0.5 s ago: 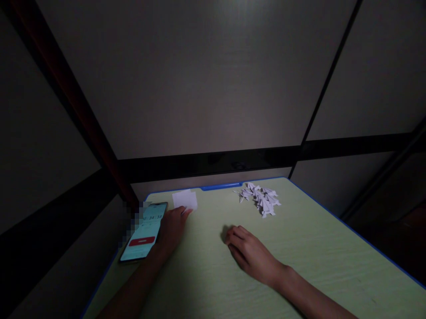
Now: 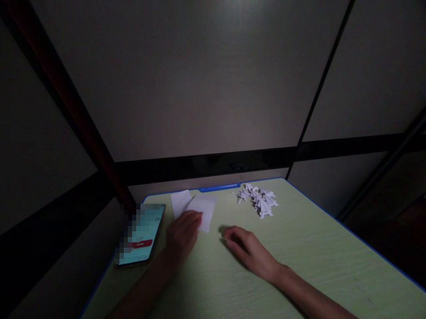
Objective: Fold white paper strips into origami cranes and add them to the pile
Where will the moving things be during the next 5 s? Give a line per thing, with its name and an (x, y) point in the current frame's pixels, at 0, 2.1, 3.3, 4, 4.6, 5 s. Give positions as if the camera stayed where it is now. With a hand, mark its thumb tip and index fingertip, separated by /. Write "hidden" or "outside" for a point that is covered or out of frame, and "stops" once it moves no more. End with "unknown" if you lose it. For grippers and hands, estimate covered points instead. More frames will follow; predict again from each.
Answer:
white paper sheet: (201, 213) (223, 235) (230, 237) stops
right hand: (231, 237)/(225, 238) (232, 258)/(231, 252) (234, 233)/(240, 240) (233, 231)/(241, 240) (234, 229)/(236, 237) (236, 228)/(236, 235)

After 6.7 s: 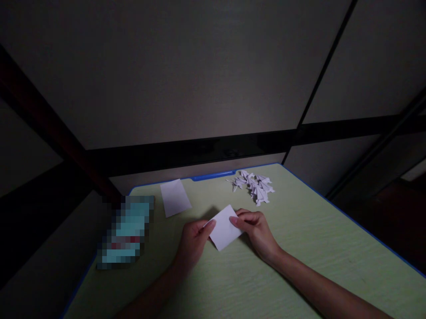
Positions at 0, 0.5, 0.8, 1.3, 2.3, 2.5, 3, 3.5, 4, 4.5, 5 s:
white paper sheet: (224, 227) (224, 228) (224, 228) (225, 230) (224, 228) (224, 226) (220, 223) (222, 224) (231, 233) (226, 256) (228, 249)
left hand: (217, 222)/(219, 236) (218, 222)/(219, 235) (218, 223)/(219, 236) (216, 225)/(217, 237) (214, 223)/(214, 230) (213, 221)/(212, 229) (210, 218)/(210, 224) (212, 219)/(212, 222) (221, 230)/(219, 235) (220, 230)/(213, 245) (217, 226)/(214, 238)
right hand: (232, 219)/(232, 227) (232, 219)/(232, 227) (231, 219)/(235, 229) (231, 220)/(248, 219) (229, 225)/(240, 208) (232, 221)/(237, 212) (230, 223)/(234, 220) (230, 226)/(227, 199) (233, 215)/(234, 221) (241, 235)/(239, 245) (233, 225)/(235, 230)

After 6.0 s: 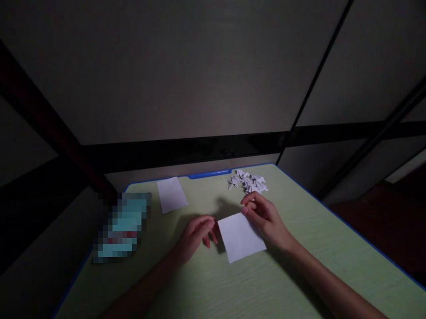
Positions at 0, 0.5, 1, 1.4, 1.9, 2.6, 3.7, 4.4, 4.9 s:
white paper sheet: (241, 236) (228, 259) (236, 237) (231, 249) (231, 247) (223, 230) (222, 224) (224, 220) (224, 219)
left hand: (215, 222)/(218, 228) (223, 235)/(221, 246) (217, 222)/(220, 222) (223, 230)/(222, 240) (220, 229)/(219, 240) (213, 219)/(213, 228) (216, 220)/(220, 225) (221, 222)/(224, 218) (220, 221)/(224, 218)
right hand: (245, 206)/(247, 206) (227, 228)/(223, 225) (240, 210)/(238, 207) (231, 227)/(225, 223) (245, 220)/(239, 214) (231, 242)/(220, 232) (226, 217)/(232, 225) (229, 213)/(236, 223) (230, 211)/(237, 223)

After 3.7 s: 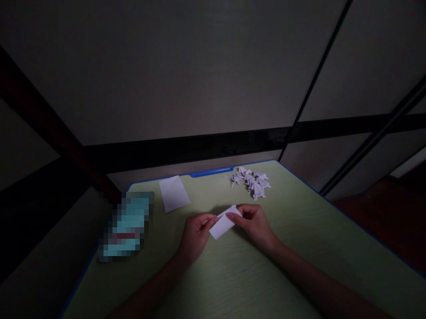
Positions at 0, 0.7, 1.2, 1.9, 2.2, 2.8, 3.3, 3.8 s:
right hand: (228, 215)/(234, 223) (231, 211)/(239, 221) (232, 209)/(239, 221) (231, 210)/(235, 218) (233, 209)/(235, 215) (232, 209)/(235, 214) (232, 210)/(243, 214) (233, 209)/(248, 211)

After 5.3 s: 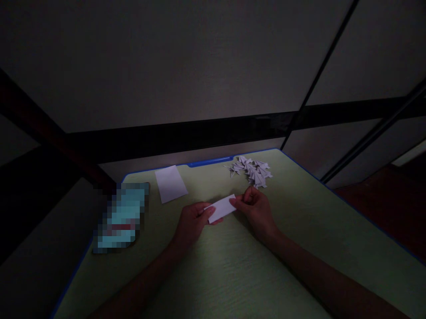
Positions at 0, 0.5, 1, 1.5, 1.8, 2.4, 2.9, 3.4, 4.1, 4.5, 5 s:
white paper sheet: (221, 208) (225, 214) (225, 226) (225, 224) (223, 214) (225, 217) (225, 219) (226, 225) (219, 215) (224, 239) (222, 232)
left hand: (218, 208)/(221, 208) (219, 215)/(224, 222) (223, 220)/(224, 229) (223, 219)/(223, 229) (219, 211)/(221, 219) (222, 213)/(220, 224) (223, 215)/(222, 225) (225, 217)/(221, 228) (218, 210)/(215, 225) (225, 221)/(219, 231) (220, 216)/(221, 223)
right hand: (232, 200)/(246, 202) (232, 202)/(247, 201) (231, 212)/(242, 206) (230, 211)/(240, 204) (224, 210)/(228, 210) (227, 204)/(230, 217) (229, 201)/(235, 211) (226, 207)/(233, 217) (222, 208)/(226, 222) (222, 227)/(230, 238) (230, 220)/(236, 228)

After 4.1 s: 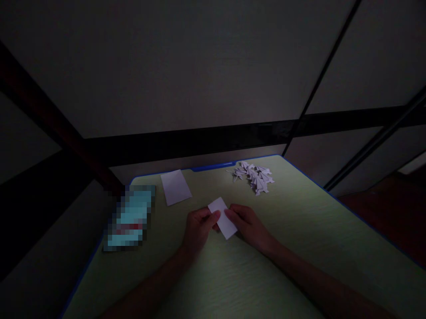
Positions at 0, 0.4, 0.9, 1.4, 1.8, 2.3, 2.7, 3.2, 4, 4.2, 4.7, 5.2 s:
white paper sheet: (222, 218) (227, 241) (225, 234) (226, 224) (231, 236) (233, 241) (226, 215) (221, 215) (224, 217) (224, 217) (223, 208) (220, 209)
left hand: (221, 213)/(218, 227) (229, 223)/(222, 233) (224, 218)/(224, 225) (220, 210)/(223, 214) (226, 224)/(228, 230) (224, 216)/(222, 229) (223, 217)/(216, 216) (226, 218)/(218, 207) (227, 225)/(223, 217) (227, 224)/(223, 216) (217, 209)/(217, 203) (219, 208)/(216, 214)
right hand: (226, 211)/(229, 225) (226, 229)/(233, 240) (233, 222)/(239, 230) (239, 207)/(241, 219) (236, 222)/(242, 227) (236, 228)/(241, 231) (233, 211)/(236, 217) (226, 213)/(228, 219) (224, 219)/(228, 218) (225, 218)/(228, 218) (234, 207)/(235, 209) (227, 213)/(232, 208)

